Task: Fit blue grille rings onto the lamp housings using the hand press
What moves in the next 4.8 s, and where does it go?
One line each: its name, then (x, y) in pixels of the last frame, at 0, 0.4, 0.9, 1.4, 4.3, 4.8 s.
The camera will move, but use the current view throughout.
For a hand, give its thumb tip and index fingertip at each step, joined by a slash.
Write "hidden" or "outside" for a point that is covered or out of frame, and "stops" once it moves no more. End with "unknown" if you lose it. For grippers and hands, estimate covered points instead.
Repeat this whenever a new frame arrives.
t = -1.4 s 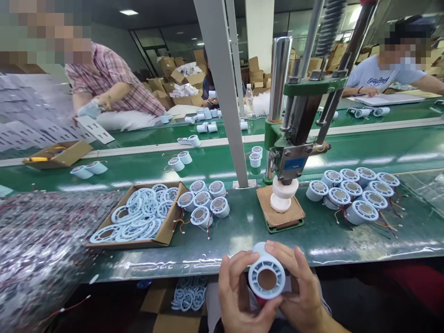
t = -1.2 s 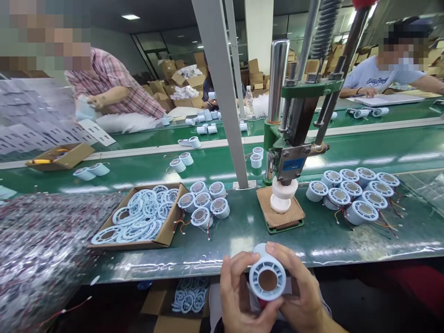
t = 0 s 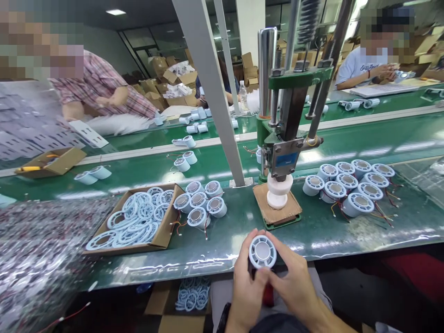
light blue lamp housing: (262, 254) (261, 198) (277, 196) (279, 194) hidden hidden
blue grille ring: (262, 252) (261, 195) hidden hidden hidden hidden
press lever with red knob: (329, 69) (329, 69) (323, 74) hidden (317, 100) (317, 100)
light blue lamp housing: hidden hidden hidden hidden (367, 252) (313, 246)
light blue lamp housing: hidden hidden hidden hidden (336, 228) (233, 205)
left hand: (263, 257)/(255, 233) (270, 202)/(261, 188) (290, 196)/(283, 182) (286, 202)/(270, 174) (156, 203)/(153, 196) (194, 275)/(190, 276)
right hand: (261, 263)/(259, 237) (362, 43)/(349, 16) outside unknown

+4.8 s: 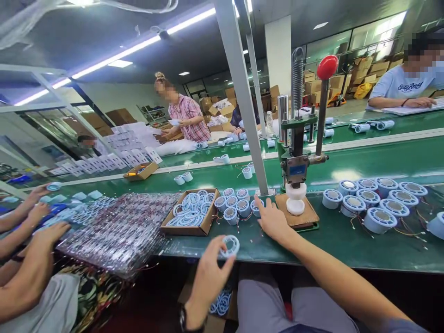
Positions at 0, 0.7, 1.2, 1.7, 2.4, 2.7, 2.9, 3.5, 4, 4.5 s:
light blue lamp housing: (323, 244) (281, 239) (272, 237) (272, 239) stops
blue grille ring: (229, 246) (258, 237) (272, 235) (272, 237) (273, 238) stops
left hand: (228, 250)/(226, 250) (256, 246)/(258, 226) (274, 240)/(264, 217) (274, 247)/(257, 228) (273, 251)/(268, 226) (275, 250)/(269, 227) (276, 243)/(268, 230) (267, 240)/(268, 232) (268, 242)/(266, 232) (280, 254)/(257, 224)
right hand: (259, 220)/(256, 203) (282, 246)/(278, 228) (277, 244)/(276, 226) (274, 243)/(279, 220) (276, 238)/(270, 225) (278, 231)/(269, 225) (279, 231)/(269, 225) (274, 239)/(268, 228) (277, 235)/(269, 228) (282, 242)/(273, 223)

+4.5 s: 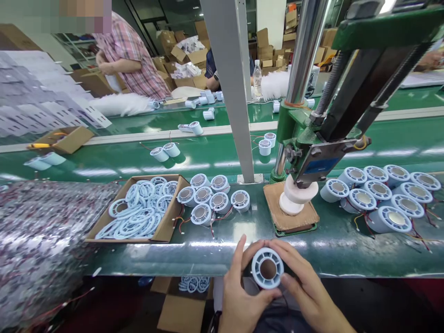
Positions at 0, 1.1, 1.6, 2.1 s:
light blue lamp housing: (267, 268) (268, 263) (263, 251) (262, 250)
blue grille ring: (267, 268) (270, 258) (262, 247) (212, 305)
left hand: (276, 289)/(242, 234) (276, 274)/(265, 240) (272, 256)/(260, 228) (214, 311)/(215, 284)
right hand: (280, 274)/(268, 246) (282, 268)/(268, 243) (269, 259)/(258, 234) (261, 255)/(257, 235)

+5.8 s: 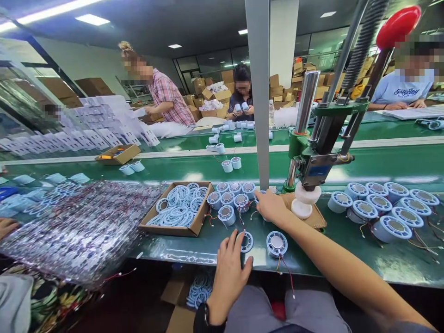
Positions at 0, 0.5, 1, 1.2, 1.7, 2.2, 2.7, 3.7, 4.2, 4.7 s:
press lever with red knob: (368, 91) (368, 91) (368, 91) (368, 91) (368, 91) (368, 91) (368, 91) (359, 101) (373, 98) (392, 95)
light blue lamp housing: (277, 244) (275, 249) (271, 251) (270, 251) (275, 253) (285, 264) (283, 260) (301, 205) (302, 208) (303, 209)
blue grille ring: (245, 242) (248, 245) (270, 248) (269, 248) (276, 250) (290, 263) (285, 256) hidden hidden hidden
left hand: (243, 255)/(245, 235) (250, 251)/(244, 232) (267, 255)/(265, 230) (266, 256)/(265, 231) (280, 263)/(256, 230) (296, 283)/(268, 242) (291, 270)/(276, 236) (307, 208)/(304, 192) (310, 215)/(297, 188) (275, 223)/(285, 204)
right hand: (254, 204)/(257, 195) (277, 261)/(275, 233) (279, 263)/(278, 231) (278, 263)/(279, 229) (277, 264)/(276, 231) (282, 277)/(288, 238) (280, 274)/(278, 235) outside/(375, 60) unknown

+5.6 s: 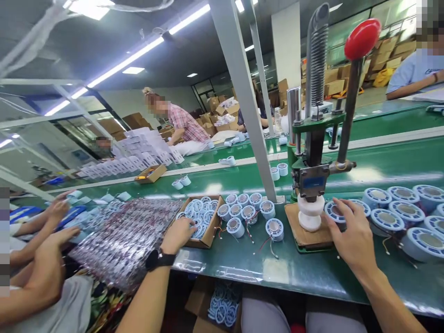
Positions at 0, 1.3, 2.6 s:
light blue lamp housing: (336, 215) (363, 238) (363, 238)
blue grille ring: (337, 211) (365, 234) (365, 234)
light blue lamp housing: (275, 229) (283, 270) (280, 265)
left hand: (201, 221)/(198, 218) (281, 272)/(269, 236) (264, 251)/(264, 238)
right hand: (329, 216)/(333, 202) (283, 273)/(282, 245) (278, 270)/(275, 244)

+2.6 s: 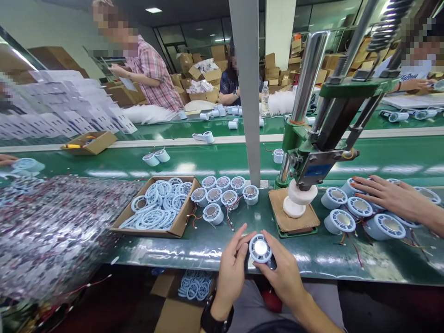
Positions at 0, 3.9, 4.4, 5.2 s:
blue grille ring: (260, 247) hidden (247, 243) (232, 244)

